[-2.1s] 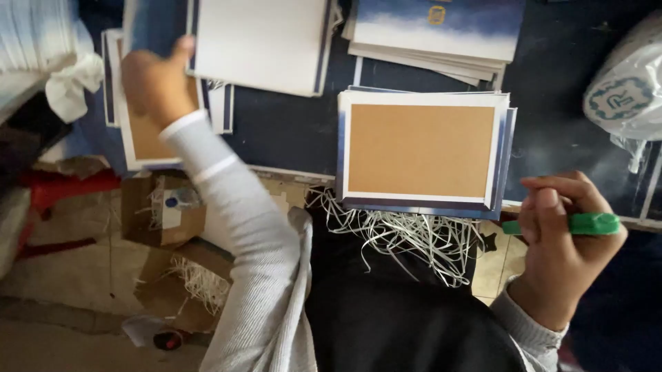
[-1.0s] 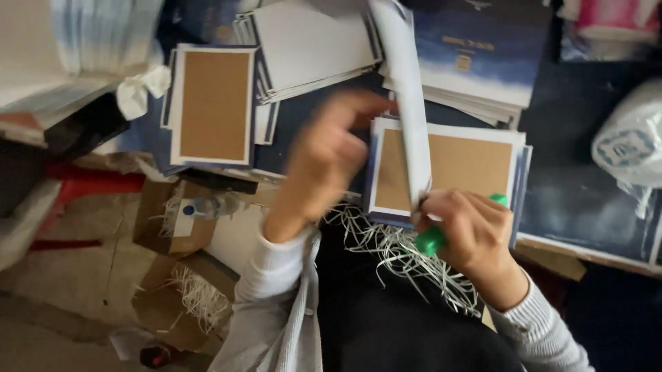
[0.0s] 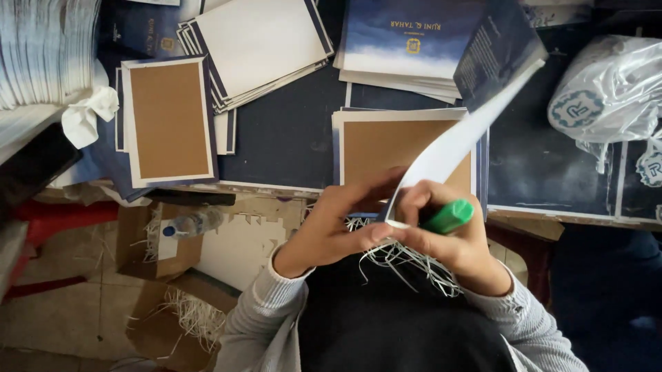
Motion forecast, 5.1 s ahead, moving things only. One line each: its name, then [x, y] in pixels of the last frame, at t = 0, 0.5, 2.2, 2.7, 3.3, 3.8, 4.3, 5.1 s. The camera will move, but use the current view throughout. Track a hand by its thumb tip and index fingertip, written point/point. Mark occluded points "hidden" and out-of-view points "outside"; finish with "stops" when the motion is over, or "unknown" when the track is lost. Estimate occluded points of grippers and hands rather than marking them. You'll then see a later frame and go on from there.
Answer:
green utility cutter: [447, 218] [553, 235] hidden hidden hidden [519, 224] [483, 188] [486, 186]
blue gatefold invitation card: [460, 139] [208, 88] [443, 135] [519, 140] [488, 197] [405, 188] [398, 162] [401, 159]
left hand: [395, 235]/[406, 172] [133, 151]/[123, 156] [406, 205]/[449, 196] [389, 145]/[415, 129] [386, 203]/[392, 176] [339, 183]/[318, 188] [335, 153]/[326, 169] [340, 152]/[330, 167]
right hand: [391, 238]/[410, 230] [506, 230]/[536, 247] unknown

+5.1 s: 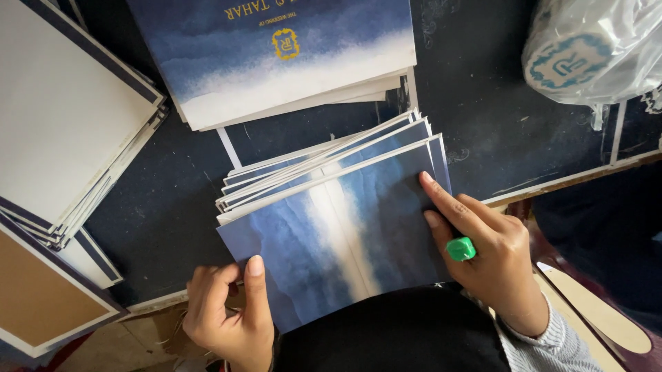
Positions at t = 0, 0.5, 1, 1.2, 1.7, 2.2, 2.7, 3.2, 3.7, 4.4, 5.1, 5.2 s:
green utility cutter: [460, 249] [460, 246] [467, 236] [466, 236] [456, 234] [466, 226] [484, 212] [499, 234] [485, 222] [395, 118] [280, 281] [243, 258]
left hand: [254, 257]/[252, 275] [252, 254]/[249, 270] [252, 250]/[249, 280] [251, 249]/[251, 270] [249, 246]/[251, 265] [257, 238]/[252, 266] [281, 259]/[246, 270] [275, 253]/[246, 262] [277, 251]/[244, 262] [291, 254]/[236, 275] [298, 300]/[259, 306] [299, 299]/[260, 308]
right hand: [431, 212]/[425, 178] [432, 210]/[425, 180] [435, 201]/[427, 175] [433, 201]/[427, 174] [430, 204]/[423, 174] [432, 208]/[428, 174] [440, 211]/[444, 170] [439, 239]/[450, 236] [437, 233]/[483, 226] [398, 132]/[398, 108] [312, 243]/[256, 270] [277, 238]/[224, 253]

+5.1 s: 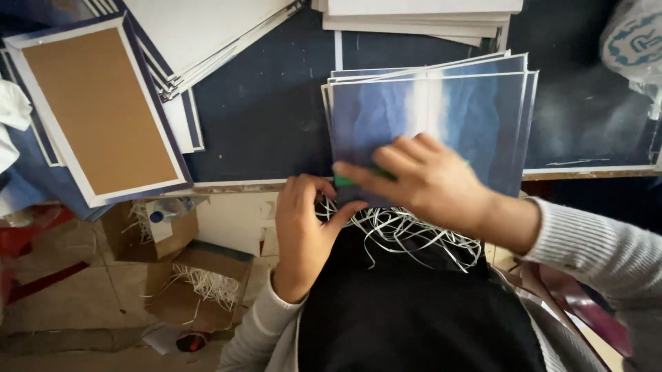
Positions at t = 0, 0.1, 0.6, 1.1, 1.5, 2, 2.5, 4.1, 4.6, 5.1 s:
green utility cutter: [357, 174] [334, 140] [373, 246] [473, 185] [448, 151] [546, 126] hidden [409, 136] stops
blue gatefold invitation card: [426, 139] [430, 142] [427, 147] [426, 142] [391, 140] [404, 126] [405, 128] [429, 140] stops
left hand: [362, 203]/[327, 198] [362, 203]/[326, 202] [366, 207]/[346, 144] [391, 210]/[373, 131] [336, 186]/[318, 183] [325, 172]/[300, 169] [343, 168]/[320, 137] outside unknown
right hand: [391, 151]/[346, 149] [364, 134]/[326, 123] [372, 245]/[350, 238] [467, 192]/[476, 148] [421, 186]/[475, 126] [582, 190]/[591, 138] [505, 74]/[510, 10] [387, 175]/[418, 122] [386, 177]/[420, 126] [387, 178]/[422, 127]

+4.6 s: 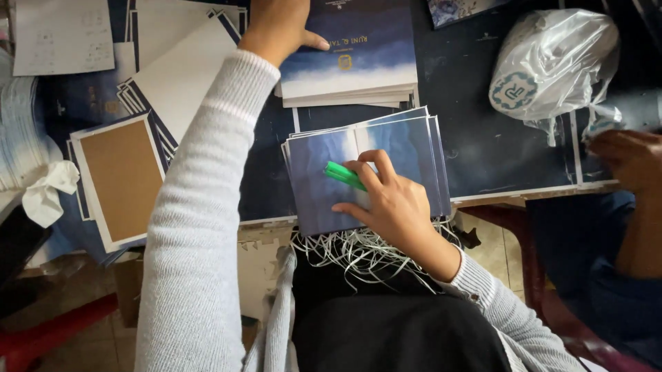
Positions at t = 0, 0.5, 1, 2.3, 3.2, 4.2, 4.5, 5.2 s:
green utility cutter: [346, 176] [346, 176] [578, 183] [387, 202] [378, 252] [444, 272] [458, 281] [522, 147]
blue gatefold invitation card: hidden hidden hidden [225, 92] [405, 162] [41, 161] [206, 175] [370, 172]
navy invitation cover with brown cardboard back: [347, 44] [346, 47] [364, 160] [325, 199] stops
right hand: [332, 207]/[353, 166] [332, 207]/[353, 166] [551, 159]/[543, 168] [363, 192]/[371, 171] [330, 247]/[351, 239] [458, 282]/[450, 270] [459, 301]/[465, 285] [459, 140]/[493, 171]

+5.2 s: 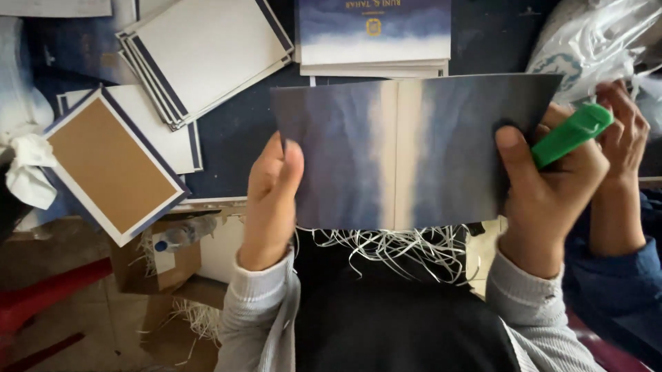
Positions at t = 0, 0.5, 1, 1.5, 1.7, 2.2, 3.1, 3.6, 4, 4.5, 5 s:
green utility cutter: [569, 136] [559, 159] [502, 185] [468, 162] [466, 161] [468, 159] [474, 156] [468, 152] [491, 134] [499, 161] [491, 161]
blue gatefold invitation card: [398, 152] [407, 170] [397, 176] [390, 160] [388, 160] [390, 158] [394, 157] [392, 156] [383, 155] [375, 158] [375, 156]
left hand: [283, 157]/[293, 169] [309, 145]/[328, 140] [324, 172]/[312, 179] [320, 155]/[314, 170] [319, 156]/[312, 170] [324, 155]/[315, 166] [330, 149]/[319, 161] [330, 150]/[320, 164] [336, 160]/[306, 158] stops
right hand: [499, 124]/[530, 161] [497, 150]/[532, 118] [471, 167]/[495, 146] [454, 152]/[467, 127] [452, 152]/[466, 126] [454, 149]/[466, 125] [457, 145]/[467, 127] [461, 147]/[466, 123] [463, 149]/[476, 130] [456, 181]/[464, 183] [455, 181]/[484, 172]

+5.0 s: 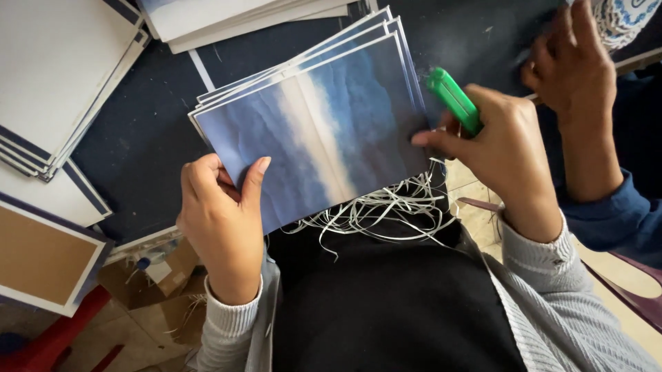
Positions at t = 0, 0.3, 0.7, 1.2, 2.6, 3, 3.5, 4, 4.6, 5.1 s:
green utility cutter: [454, 101] [414, 135] [337, 30] [197, 120] [416, 117] [327, 103] [329, 52] [550, 59] [262, 132] [251, 142]
blue gatefold invitation card: [310, 139] [316, 142] [322, 142] [321, 146] [299, 150] [308, 130] [304, 135] [316, 123] [327, 154] [313, 143]
left hand: [265, 160]/[223, 170] [280, 168]/[216, 186] [279, 195]/[232, 198] [284, 225]/[236, 224] [236, 218]/[233, 233] [253, 211]/[249, 235] [254, 211]/[233, 196] [250, 208]/[237, 208] [225, 150]/[221, 143] outside
right hand: [417, 139]/[448, 116] [424, 126]/[397, 112] [361, 49]/[350, 36] [231, 118]/[170, 120] [409, 147]/[452, 73] [402, 149]/[394, 122] [353, 94]/[346, 63] [570, 97]/[551, 83] [282, 176]/[259, 112] [271, 168]/[243, 122]

